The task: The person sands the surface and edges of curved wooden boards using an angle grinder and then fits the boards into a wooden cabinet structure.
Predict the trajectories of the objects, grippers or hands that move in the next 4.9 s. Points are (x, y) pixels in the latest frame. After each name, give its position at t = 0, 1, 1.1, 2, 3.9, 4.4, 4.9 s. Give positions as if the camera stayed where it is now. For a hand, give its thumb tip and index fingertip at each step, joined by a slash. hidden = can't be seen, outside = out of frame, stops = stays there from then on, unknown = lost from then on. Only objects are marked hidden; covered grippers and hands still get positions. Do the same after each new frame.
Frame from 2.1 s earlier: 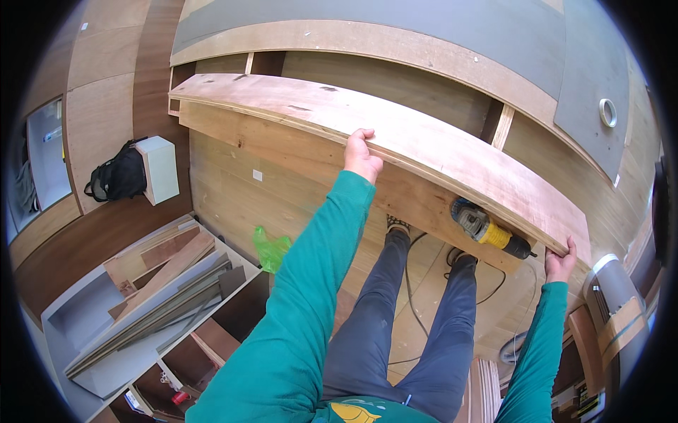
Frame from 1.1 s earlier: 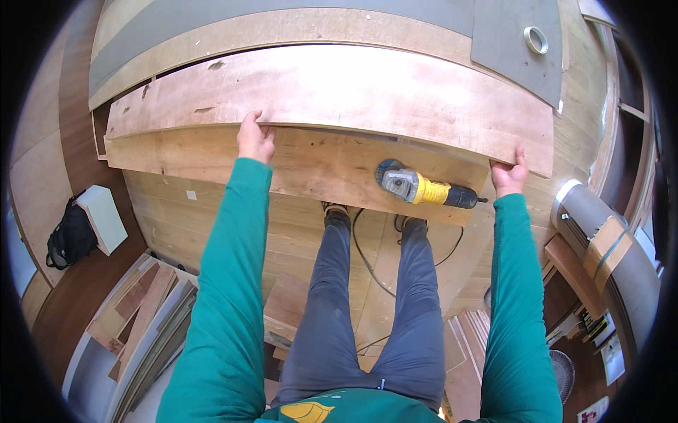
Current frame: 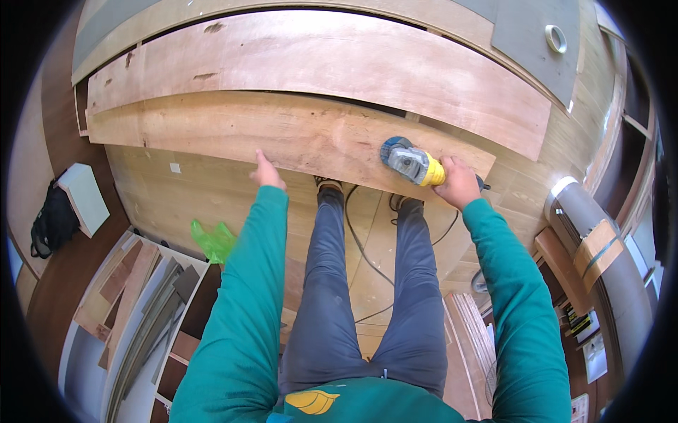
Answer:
pale pink plywood board with dark knots: (323, 53) (323, 53) (323, 53) (323, 53) (323, 53) (292, 46) (263, 48)
orange-brown plywood board: (297, 132) (267, 124) (264, 125) (254, 135) (282, 134) stops
yellow angle grinder: (430, 170) (443, 173) (441, 176) (451, 178) (433, 179) stops
left hand: (261, 146)/(255, 162) (220, 138)/(235, 133) (217, 140)/(231, 137) (250, 155)/(258, 165) (266, 141)/(253, 149) (243, 56)/(250, 68) (233, 61)/(244, 65)
right hand: (437, 186)/(441, 165) (449, 187)/(451, 165) (448, 188)/(449, 165) (465, 194)/(464, 168) (441, 194)/(443, 169) (446, 194)/(446, 170) (447, 193)/(449, 174)

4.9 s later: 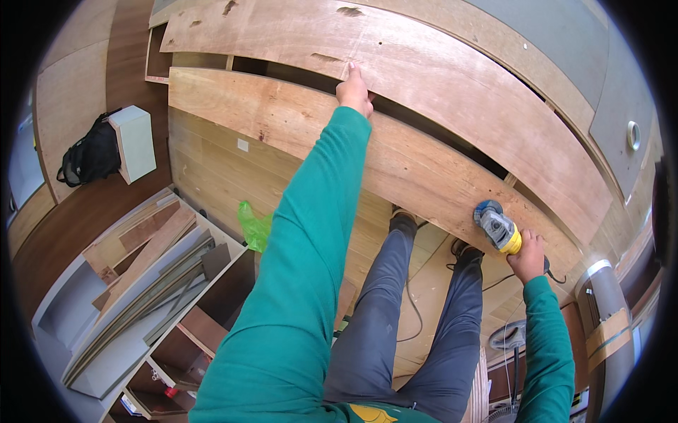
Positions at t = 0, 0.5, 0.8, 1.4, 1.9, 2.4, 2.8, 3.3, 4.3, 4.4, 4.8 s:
pale pink plywood board with dark knots: (413, 68) (591, 156) (591, 156) (591, 156) (591, 156) (591, 156) (591, 156) hidden hidden hidden hidden
orange-brown plywood board: (387, 157) (387, 157) (388, 159) (425, 176) (431, 153) (436, 116) (427, 111) (425, 82) (454, 90) stops
yellow angle grinder: (509, 241) (509, 242) (505, 237) (551, 309) (549, 364) (526, 354) (521, 350) (516, 346) (512, 318) (523, 311) (535, 298)
left hand: (351, 61)/(357, 68) (357, 67)/(351, 82) (319, 149)/(315, 159) (352, 168)/(355, 171) (373, 111)/(363, 131) (380, 52)/(364, 61) (395, 120)/(393, 129) (420, 96)/(419, 104) (454, 308)/(454, 283) (472, 347)/(479, 313) (496, 347)/(503, 310)
right hand: (513, 254)/(520, 238) (512, 256)/(519, 235) (510, 254)/(514, 232) (536, 323)/(552, 306) (535, 364)/(548, 356) (511, 357)/(523, 348) (505, 356)/(518, 345) (499, 355)/(511, 343) (498, 332)/(509, 312) (511, 321)/(518, 302) (535, 304)/(529, 290)

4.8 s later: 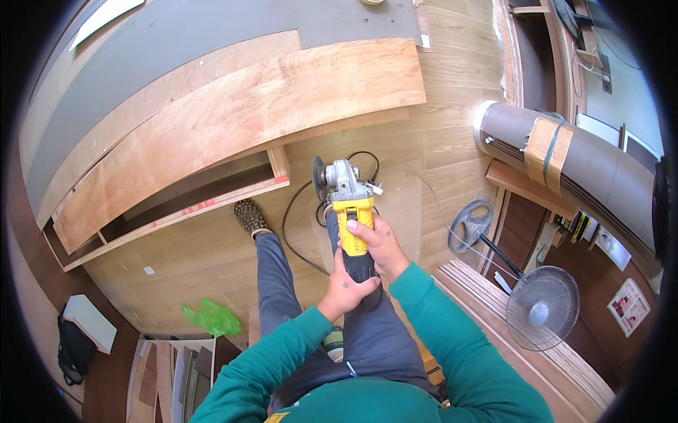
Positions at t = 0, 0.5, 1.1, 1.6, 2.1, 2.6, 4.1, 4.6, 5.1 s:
yellow angle grinder: (353, 217) (376, 212) (379, 209) (399, 184) (423, 98) (415, 77) (373, 128) (282, 94) (276, 95)
left hand: (375, 277)/(353, 244) (389, 274)/(361, 245) (396, 266)/(365, 239) (394, 252)/(372, 219) (294, 300)/(279, 289) (291, 298)/(277, 288) (299, 300)/(285, 283) (293, 301)/(282, 286) (291, 302)/(280, 287)
right hand: (351, 223)/(346, 214) (380, 206)/(374, 212) (388, 189)/(376, 203) (389, 199)/(390, 188) (407, 108)/(422, 110) (398, 85)/(415, 88) (359, 141)/(368, 131) (271, 113)/(283, 102) (263, 115)/(278, 102)

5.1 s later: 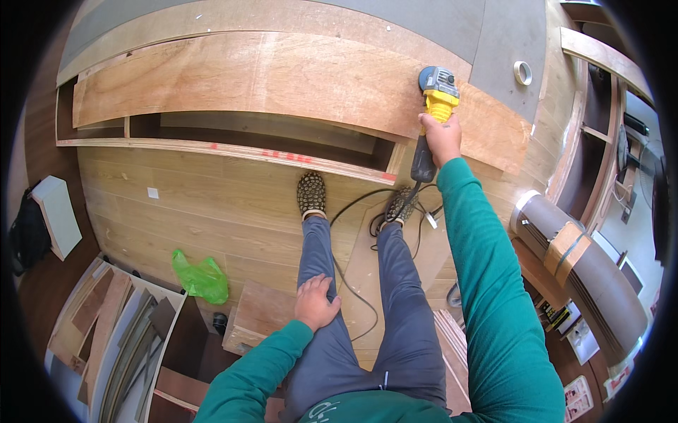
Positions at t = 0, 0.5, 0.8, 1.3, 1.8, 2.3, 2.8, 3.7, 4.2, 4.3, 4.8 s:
yellow angle grinder: (439, 107) (433, 105) (450, 114) (456, 182) (430, 168) (311, 133) (276, 115) (275, 116) (304, 121) (334, 128) (412, 203)
right hand: (421, 115)/(432, 112) (417, 116)/(430, 113) (431, 120)/(442, 118) (439, 188)/(448, 181) (412, 178)/(425, 166) (298, 154)/(314, 137) (268, 137)/(282, 118) (265, 137)/(282, 119) (290, 143)/(308, 126) (317, 147)/(333, 131) (393, 212)/(401, 201)

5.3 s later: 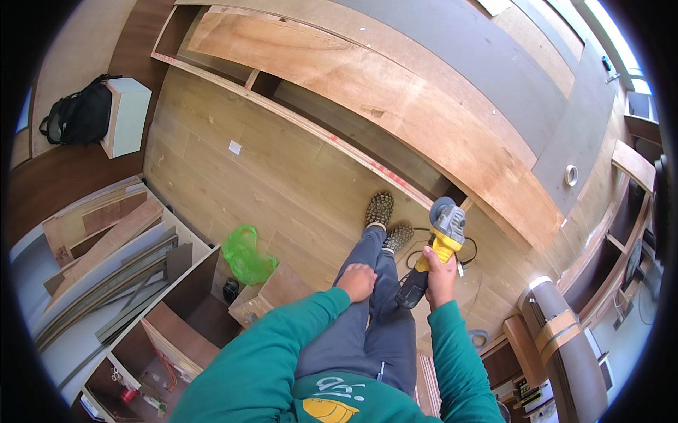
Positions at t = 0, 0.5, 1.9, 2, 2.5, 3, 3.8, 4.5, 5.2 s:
yellow angle grinder: (441, 246) (391, 237) (331, 121) (331, 119) (324, 124) (291, 102) (325, 76) (303, 61) (236, 31)
left hand: (374, 276)/(369, 276) (326, 239)/(321, 246) (227, 201)/(226, 187) (224, 195)/(224, 182) (208, 186)/(211, 176) (210, 185)/(212, 176) (210, 183)/(213, 174) (215, 181)/(218, 173) (207, 170)/(211, 164)
right hand: (426, 250)/(434, 242) (375, 240)/(384, 234) (314, 125)/(327, 122) (313, 124)/(327, 120) (307, 124)/(320, 124) (275, 103)/(291, 104) (309, 79)/(325, 78) (289, 66)/(301, 64) (226, 40)/(237, 37)

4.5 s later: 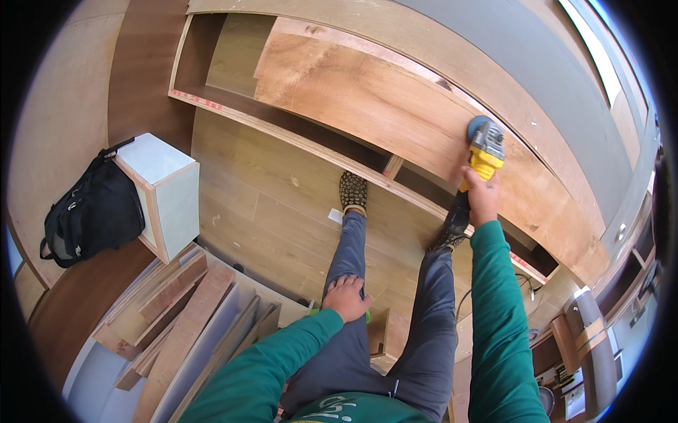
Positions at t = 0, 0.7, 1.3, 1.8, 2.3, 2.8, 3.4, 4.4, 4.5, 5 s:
yellow angle grinder: (482, 164) (356, 77) (334, 78) (320, 128) (422, 198) (439, 199) (489, 238) (489, 288) stops
left hand: (368, 297)/(359, 279) (359, 290)/(351, 273) (360, 290)/(352, 272) (361, 290)/(354, 274) (360, 293)/(353, 275) (358, 296)/(351, 278) (367, 234)/(361, 206) (442, 233)/(457, 203) (448, 266)/(456, 234) (449, 326)/(445, 299)
right hand: (465, 168)/(473, 162) (340, 92)/(355, 85) (315, 96)/(330, 86) (306, 143)/(328, 135) (403, 203)/(418, 196) (423, 205)/(438, 200) (474, 236)/(483, 232) (477, 290)/(481, 286) stops

